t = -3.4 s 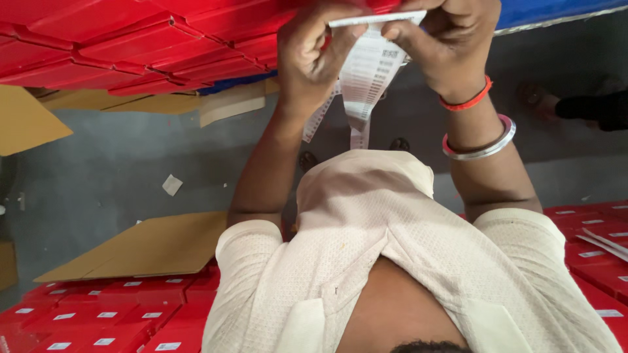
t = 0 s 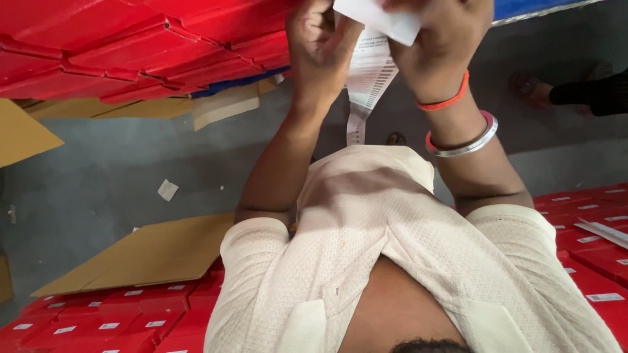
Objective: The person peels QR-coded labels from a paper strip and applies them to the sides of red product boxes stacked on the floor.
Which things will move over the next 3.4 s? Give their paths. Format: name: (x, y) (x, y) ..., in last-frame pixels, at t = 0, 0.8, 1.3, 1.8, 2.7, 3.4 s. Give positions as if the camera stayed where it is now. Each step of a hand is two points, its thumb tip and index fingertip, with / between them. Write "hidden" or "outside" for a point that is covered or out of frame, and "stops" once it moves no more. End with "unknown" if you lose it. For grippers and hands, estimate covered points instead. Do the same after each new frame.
white paper strip of QR labels: (369, 67) (355, 80) (359, 85) (353, 85) (372, 64) (371, 62)
left hand: (364, 14)/(357, 10) (340, 57)/(342, 54) (344, 66)/(346, 62) (336, 65)/(337, 67) (356, 11)/(353, 14) (355, 14)/(353, 28)

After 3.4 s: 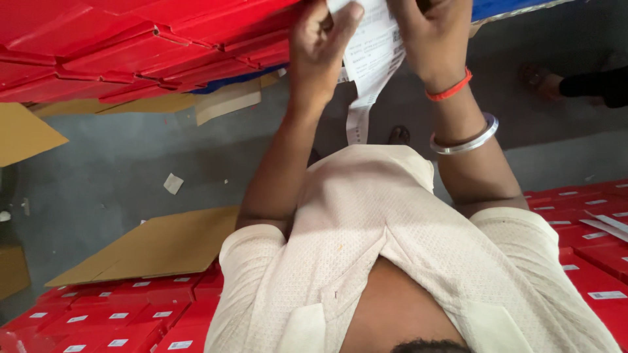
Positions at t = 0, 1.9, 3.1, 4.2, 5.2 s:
left hand: (353, 8)/(352, 22) (357, 21)/(364, 20) (359, 16)/(358, 37) (360, 41)/(361, 48) (364, 54)/(364, 47)
right hand: outside/(404, 13) outside/(405, 21) outside/(401, 25) (386, 26)/(387, 35) (380, 49)/(386, 52)

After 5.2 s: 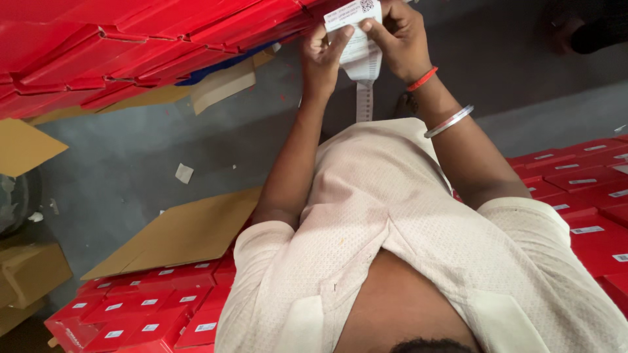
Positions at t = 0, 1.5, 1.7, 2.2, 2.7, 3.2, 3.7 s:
left hand: (349, 30)/(349, 23) (348, 29)/(352, 28) (350, 30)/(354, 27) (345, 16)/(347, 29) (349, 27)/(351, 31) stops
right hand: (365, 23)/(372, 25) (361, 26)/(369, 35) (362, 22)/(366, 30) (366, 5)/(365, 16) (366, 20)/(378, 36) (365, 20)/(367, 31) (368, 9)/(370, 26)

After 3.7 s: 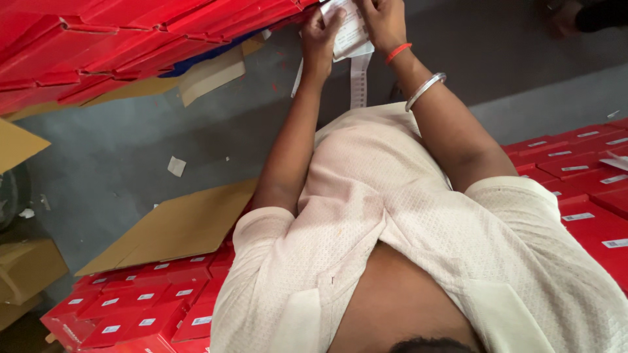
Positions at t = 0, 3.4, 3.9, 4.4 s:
white paper strip of QR labels: (350, 34) hidden outside outside

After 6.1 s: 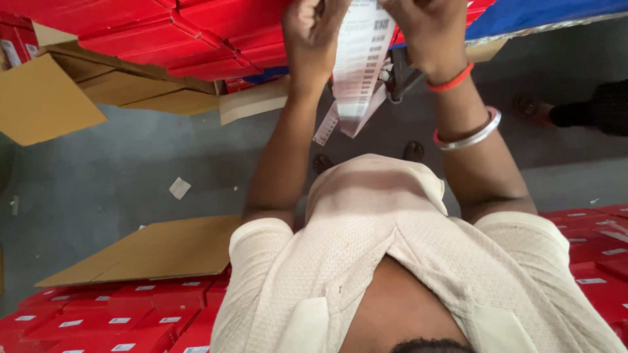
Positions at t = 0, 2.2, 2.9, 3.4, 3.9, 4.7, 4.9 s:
white paper strip of QR labels: (360, 54) (372, 59) (365, 56) (362, 58) (363, 62) (366, 65) (363, 70)
left hand: outside/(343, 11) outside/(345, 26) (349, 21)/(355, 14) (345, 16)/(349, 29) (355, 20)/(357, 15) (359, 38)/(360, 29) (357, 37)/(356, 31)
right hand: (387, 3)/(389, 7) outside/(400, 15) (380, 8)/(383, 12) (380, 7)/(379, 17) (383, 2)/(384, 18) (378, 28)/(390, 43) (373, 29)/(378, 38)

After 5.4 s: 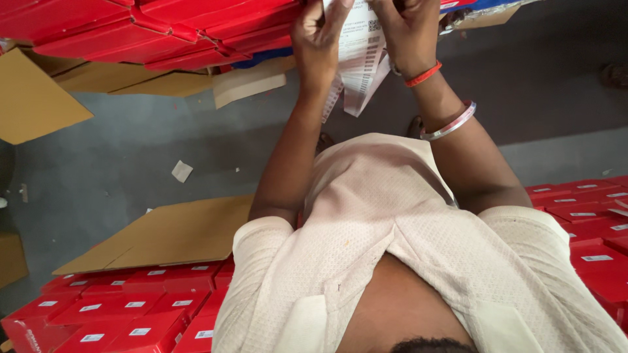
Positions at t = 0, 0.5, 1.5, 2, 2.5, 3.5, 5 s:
left hand: (344, 7)/(346, 12) (350, 18)/(354, 20) (347, 13)/(351, 19) (351, 19)/(352, 27) (346, 24)/(352, 25) (340, 10)/(345, 29) (354, 27)/(353, 27)
right hand: outside/(377, 7) outside/(392, 12) (371, 2)/(371, 15) (370, 4)/(374, 22) (370, 6)/(369, 15) outside/(377, 20) (370, 19)/(373, 25)

